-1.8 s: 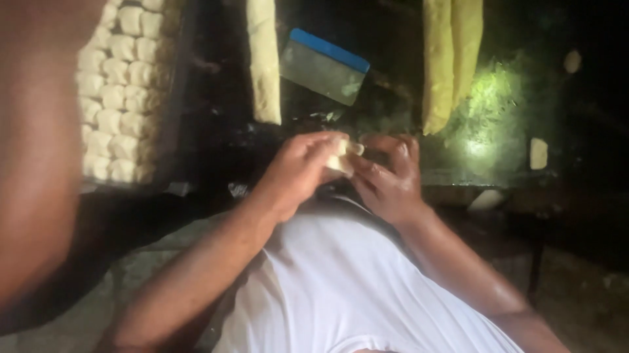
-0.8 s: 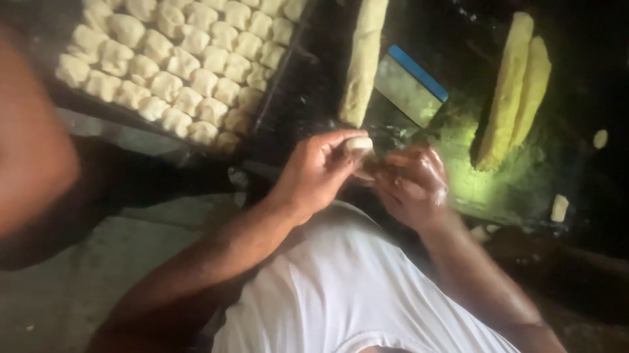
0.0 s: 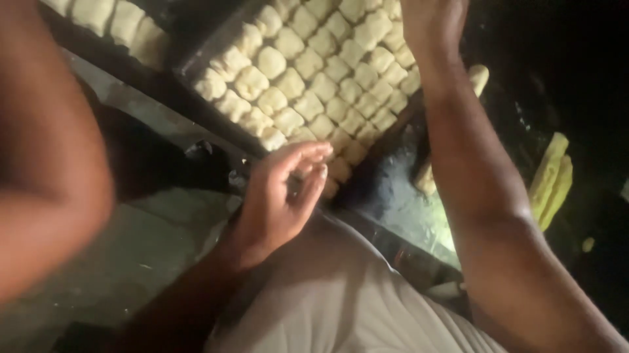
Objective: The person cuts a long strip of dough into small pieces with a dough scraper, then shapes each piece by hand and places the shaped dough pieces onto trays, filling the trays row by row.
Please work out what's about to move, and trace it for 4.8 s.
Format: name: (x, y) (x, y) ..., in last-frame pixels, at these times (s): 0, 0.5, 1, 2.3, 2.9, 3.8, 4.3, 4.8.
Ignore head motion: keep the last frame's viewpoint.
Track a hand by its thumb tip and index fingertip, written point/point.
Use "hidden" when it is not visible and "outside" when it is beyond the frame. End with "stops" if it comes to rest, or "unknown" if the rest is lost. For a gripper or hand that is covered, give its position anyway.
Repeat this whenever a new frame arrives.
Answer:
blue-handled dough scraper: (477, 175) (477, 175) (477, 175) (477, 175) (477, 175) (477, 175) (477, 175) (445, 160)
long dough strip: (476, 83) (476, 83) (466, 159) (518, 293) (499, 288) (487, 272) (472, 266) (463, 257)
left hand: (323, 167)/(327, 142) (333, 163)/(336, 152) (408, 205)/(424, 163) (444, 275)/(442, 264) (443, 266)/(435, 262) (415, 219)/(413, 215) (406, 205)/(422, 181) (379, 212)/(390, 195)
right hand: outside (458, 13)/(466, 5) (449, 186)/(461, 166) (555, 337)/(576, 328) (498, 302)/(517, 288) (431, 265)/(449, 244) (398, 252)/(428, 223) (433, 185)/(480, 156)

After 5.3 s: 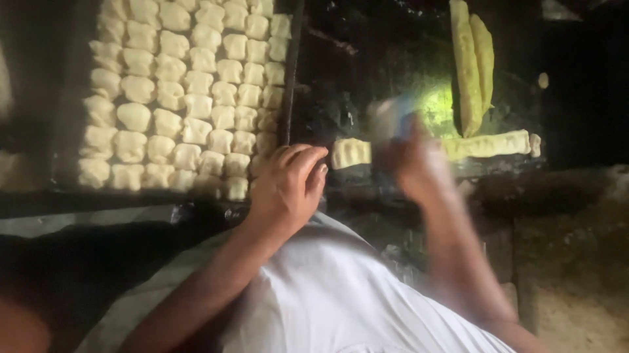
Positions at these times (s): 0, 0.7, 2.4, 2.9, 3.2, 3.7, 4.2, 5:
blue-handled dough scraper: (393, 123) (458, 159) (392, 67) stops
left hand: (323, 165)/(322, 149) (348, 165)/(347, 153) (267, 177)/(259, 165) outside outside outside (210, 292)/(207, 293) (224, 298)/(223, 297)
right hand: (401, 138)/(423, 107) (474, 165)/(486, 154) outside outside outside outside (92, 55)/outside (172, 172)/(190, 172)

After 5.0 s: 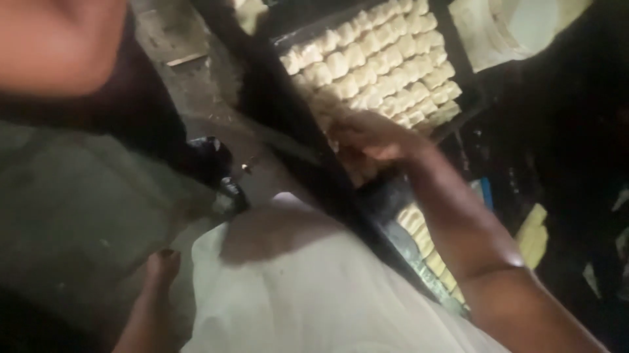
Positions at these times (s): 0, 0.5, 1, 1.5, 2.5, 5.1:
black tray of shaped dough: (374, 83) (374, 83) (374, 83) (374, 83) (374, 83) outside
left hand: (178, 253)/(174, 251) (179, 252)/(175, 248) (180, 240)/(178, 238) (188, 237)/(185, 236) (187, 240)/(184, 242) outside
right hand: (342, 134)/(339, 145) (397, 102)/(403, 126) (401, 70)/(410, 43) (425, 116)/(455, 87) (307, 74)/(303, 108) outside

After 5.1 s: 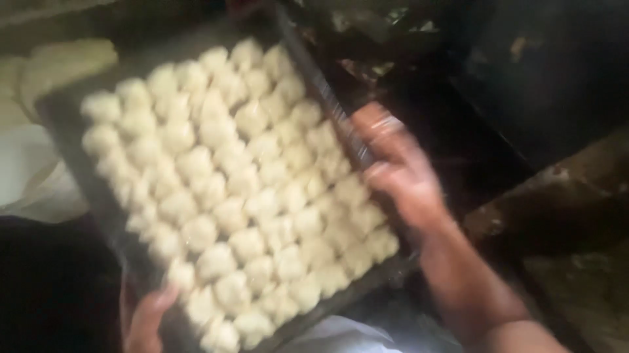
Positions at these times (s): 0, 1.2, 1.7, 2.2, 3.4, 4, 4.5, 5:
small dough piece: (246, 237) (246, 237) (246, 237) (246, 237) (299, 210) (302, 194) (293, 208) (308, 195)
left hand: (178, 348)/(176, 274) (262, 238)/(261, 228) unknown
right hand: (385, 179)/(384, 128) outside unknown

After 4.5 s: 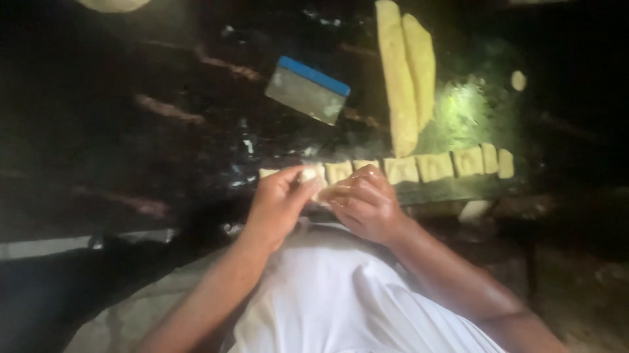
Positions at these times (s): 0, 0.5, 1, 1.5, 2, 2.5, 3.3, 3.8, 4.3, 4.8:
small dough piece: (313, 181) (353, 173) (361, 179) (369, 178) (368, 190) (364, 181) (387, 140) stops
small dough piece: (269, 176) (269, 176) (269, 176) (269, 176) (269, 176) (269, 176) (331, 182) (332, 167) (512, 76) (474, 120)
left hand: (318, 182)/(323, 171) (353, 181)/(352, 163) (357, 187)/(354, 169) (364, 183)/(363, 169) (364, 186)/(366, 171) (330, 191)/(309, 143) (315, 196)/(309, 160) (345, 177)/(342, 152) (508, 78)/(511, 64) (474, 132)/(485, 122)
right hand: (332, 202)/(330, 200) (437, 134)/(438, 125) (441, 135)/(439, 124) (440, 201)/(428, 187) (377, 200)/(379, 193) (375, 176)/(371, 160) (348, 198)/(341, 188) (480, 122)/(482, 111) (484, 119)/(485, 114) (497, 126)/(500, 117)

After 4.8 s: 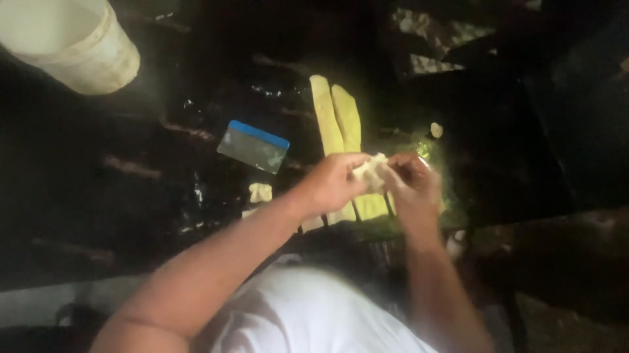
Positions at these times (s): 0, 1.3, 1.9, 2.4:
small dough piece: (371, 171) (222, 211) (250, 235) (267, 200)
left hand: (367, 181)/(377, 173) (233, 216)/(246, 206) (239, 247)/(222, 198) (125, 252)/(115, 230)
right hand: (386, 176)/(388, 168) (248, 217)/(247, 211) (271, 234)/(264, 224) (278, 195)/(275, 172)

